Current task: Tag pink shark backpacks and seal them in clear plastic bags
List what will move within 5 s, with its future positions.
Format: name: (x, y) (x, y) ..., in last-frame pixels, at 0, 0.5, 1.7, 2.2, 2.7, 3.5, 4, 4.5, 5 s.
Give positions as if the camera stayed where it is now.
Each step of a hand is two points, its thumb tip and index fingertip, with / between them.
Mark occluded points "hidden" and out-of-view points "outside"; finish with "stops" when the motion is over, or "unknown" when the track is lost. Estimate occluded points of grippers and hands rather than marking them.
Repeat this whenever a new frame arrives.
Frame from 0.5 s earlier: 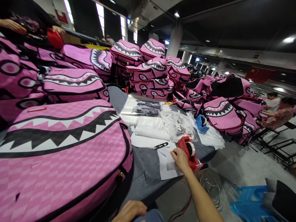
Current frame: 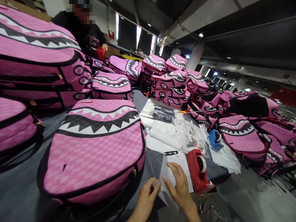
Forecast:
pink shark backpack: (95, 148) (95, 148) (95, 148) (95, 148) (98, 147) (94, 144) (77, 144) (77, 143) (86, 151)
translucent white wrapping sheet: (166, 182) outside (114, 205) (117, 204) (112, 207) (95, 207) (62, 191) (57, 212) (80, 218)
left hand: (163, 182)/(159, 189) outside outside/(97, 215) unknown
right hand: (164, 176)/(164, 164) (109, 214)/(117, 209) (136, 173)/(139, 176) (136, 185)/(138, 175) (125, 192)/(130, 187) (125, 192)/(126, 180) (113, 172)/(122, 167) (107, 192)/(110, 185) (121, 189)/(118, 191)

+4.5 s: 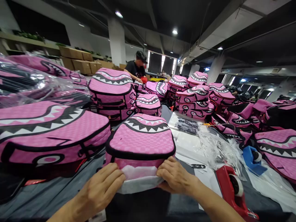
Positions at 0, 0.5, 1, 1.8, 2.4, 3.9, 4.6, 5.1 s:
pink shark backpack: (141, 143) (143, 150) (145, 153) (145, 154) (143, 153) (145, 155) (146, 154) (149, 151)
translucent white wrapping sheet: (140, 180) (144, 194) (152, 202) (156, 204) (153, 206) (163, 200) (150, 210) (157, 204)
left hand: (117, 178)/(127, 179) (123, 198)/(134, 197) (138, 216)/(142, 206) (143, 206)/(145, 217) (141, 211)/(141, 221) unknown
right hand: (155, 182)/(157, 177) (161, 185)/(159, 187) (165, 199)/(161, 191) (162, 198)/(164, 193) (164, 193)/(165, 195) (175, 180)/(173, 187) (153, 212)/(156, 205) (157, 199)/(154, 198)

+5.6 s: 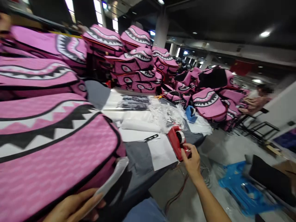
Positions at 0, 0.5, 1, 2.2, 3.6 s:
pink shark backpack: hidden hidden (52, 149) (50, 152) outside
right hand: (182, 150)/(182, 145) (187, 143)/(188, 148) (160, 164)/(158, 172) (106, 187)/(103, 191) unknown

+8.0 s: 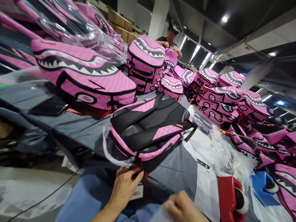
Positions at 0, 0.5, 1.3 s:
small translucent plastic pouch: (156, 177) (149, 168) (142, 177)
dark hang tag with red cord: (138, 190) (144, 198) (139, 182)
left hand: (143, 169)/(141, 171) (143, 183)/(143, 184) (135, 166)/(136, 165)

